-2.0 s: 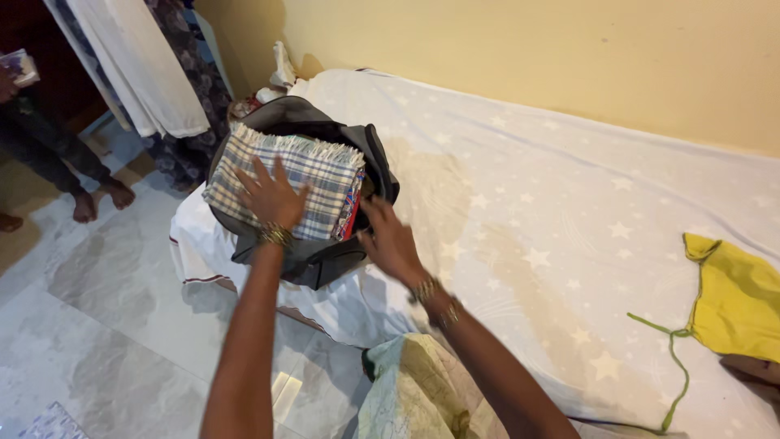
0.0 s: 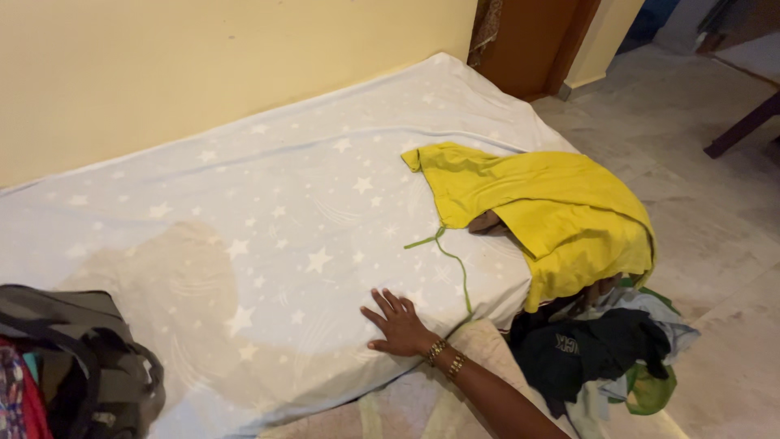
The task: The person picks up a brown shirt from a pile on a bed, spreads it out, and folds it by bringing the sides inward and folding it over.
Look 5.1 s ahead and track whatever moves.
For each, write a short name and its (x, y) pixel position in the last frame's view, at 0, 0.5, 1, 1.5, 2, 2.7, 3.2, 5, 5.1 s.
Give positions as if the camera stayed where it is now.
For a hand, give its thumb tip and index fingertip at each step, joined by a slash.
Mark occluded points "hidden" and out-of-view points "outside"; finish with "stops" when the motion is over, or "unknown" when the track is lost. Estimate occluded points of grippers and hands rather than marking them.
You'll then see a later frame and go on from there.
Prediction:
brown embroidered shirt: (486, 223) (473, 228) (431, 306) (400, 360) (407, 336) (289, 327) (284, 328) (220, 113) (208, 94)
right hand: (372, 344)/(366, 307) (473, 235)/(472, 226) (314, 352)/(309, 354) (453, 308)/(446, 293) (536, 279)/(528, 265) (407, 299)/(404, 279) (407, 312)/(402, 291) (439, 6)/outside (457, 45)/(461, 36)

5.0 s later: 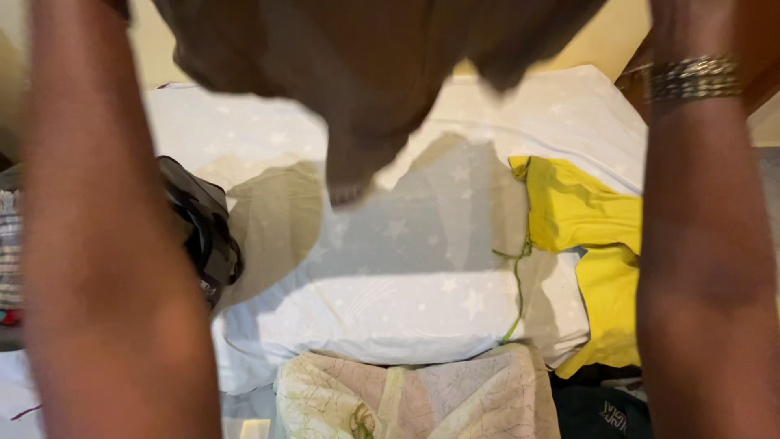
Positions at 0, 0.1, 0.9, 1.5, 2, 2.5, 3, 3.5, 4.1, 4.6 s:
brown embroidered shirt: (372, 61) (369, 41) (400, 218) (408, 248) (404, 244) (400, 247) (403, 244) stops
left hand: (166, 14)/outside outside (290, 349)/(312, 331) (276, 396)/(298, 379) (389, 291)/(381, 261) (288, 289)/(276, 270) stops
right hand: (634, 4)/outside (634, 51)/(643, 42) (546, 282)/(542, 268) (585, 322)/(576, 309) (398, 312)/(396, 282) (547, 255)/(563, 240) (457, 268)/(462, 251) (507, 237)/(530, 223) (506, 221)/(505, 216) (499, 196)/(504, 190)

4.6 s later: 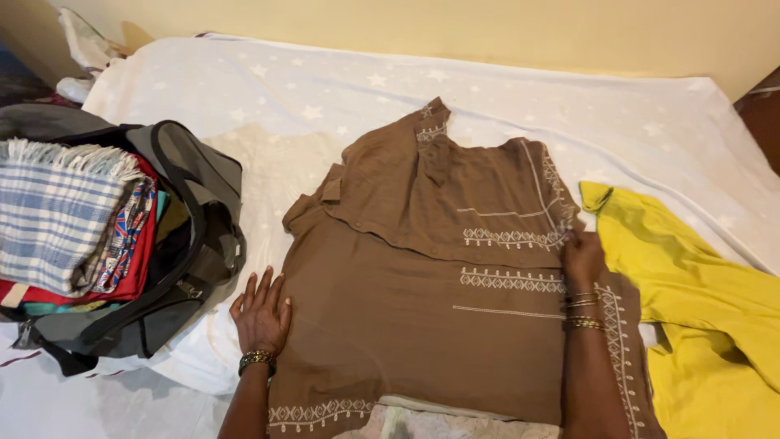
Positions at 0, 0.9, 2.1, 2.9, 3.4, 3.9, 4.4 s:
right hand: (566, 235)/(574, 228) (463, 268)/(481, 236) (486, 258)/(504, 233) (390, 285)/(402, 249) (507, 294)/(537, 272) (463, 325)/(490, 293) (457, 333)/(466, 298)

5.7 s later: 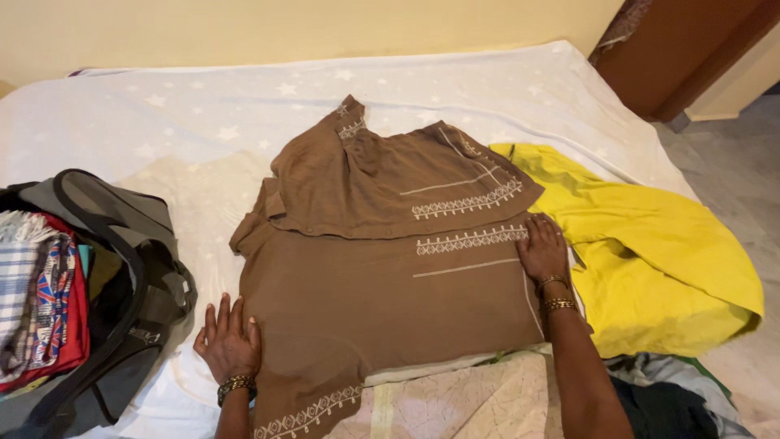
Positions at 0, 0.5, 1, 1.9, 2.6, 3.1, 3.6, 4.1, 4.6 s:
right hand: (519, 238)/(529, 218) (485, 261)/(500, 238) (549, 271)/(558, 251) (588, 314)/(595, 315) (528, 280)/(546, 257) (418, 314)/(422, 284) (355, 316)/(360, 275) (338, 279)/(340, 248) (279, 292)/(277, 261)

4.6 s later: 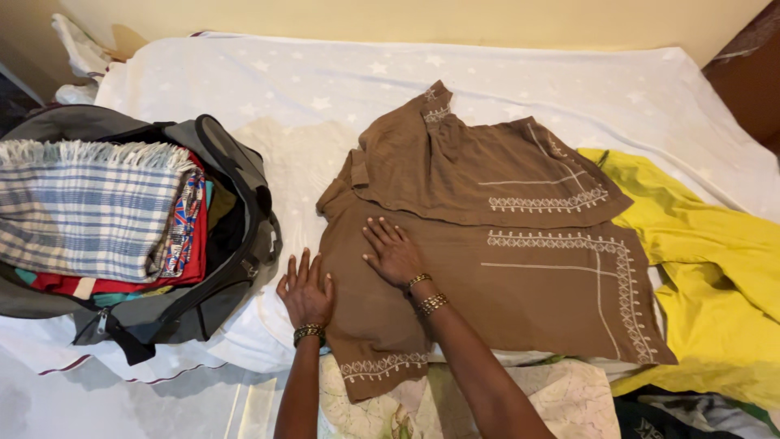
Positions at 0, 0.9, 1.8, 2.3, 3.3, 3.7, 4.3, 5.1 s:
right hand: (363, 257)/(364, 229) (537, 290)/(563, 276) (371, 334)/(360, 298) (516, 354)/(531, 308) (387, 400)/(384, 383) (402, 380)/(388, 365) (396, 385)/(369, 373) (408, 380)/(389, 367)

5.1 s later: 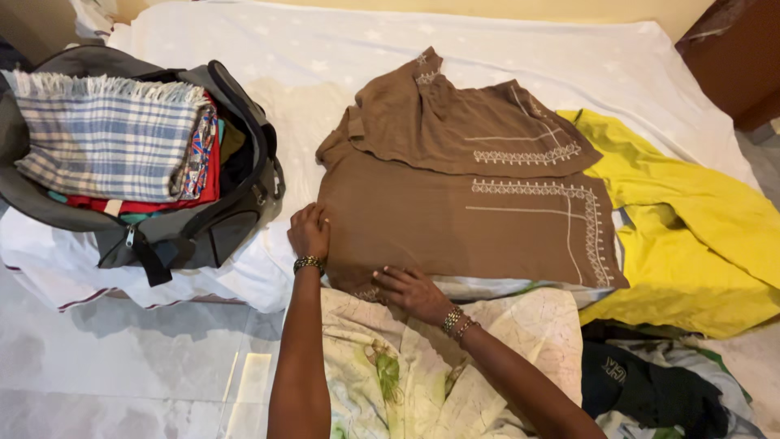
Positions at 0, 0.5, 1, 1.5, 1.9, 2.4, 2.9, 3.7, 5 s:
brown embroidered shirt: (451, 185) (451, 187) (452, 187) (456, 189) (456, 194) (454, 196) (446, 228) (447, 211) (435, 213)
left hand: (327, 220)/(322, 205) (319, 226)/(321, 213) (330, 222)/(305, 205) (351, 252)/(350, 250) (343, 266)/(339, 272) (336, 275)/(336, 276) (309, 331)/(313, 329) (352, 153)/(332, 141) (377, 158)/(367, 138)
right hand: (393, 301)/(376, 289) (400, 301)/(388, 291) (501, 280)/(488, 266) (614, 272)/(626, 277) (634, 270)/(651, 262) (635, 288)/(646, 280) (618, 326)/(613, 315) (586, 182)/(596, 183) (514, 183)/(533, 163)

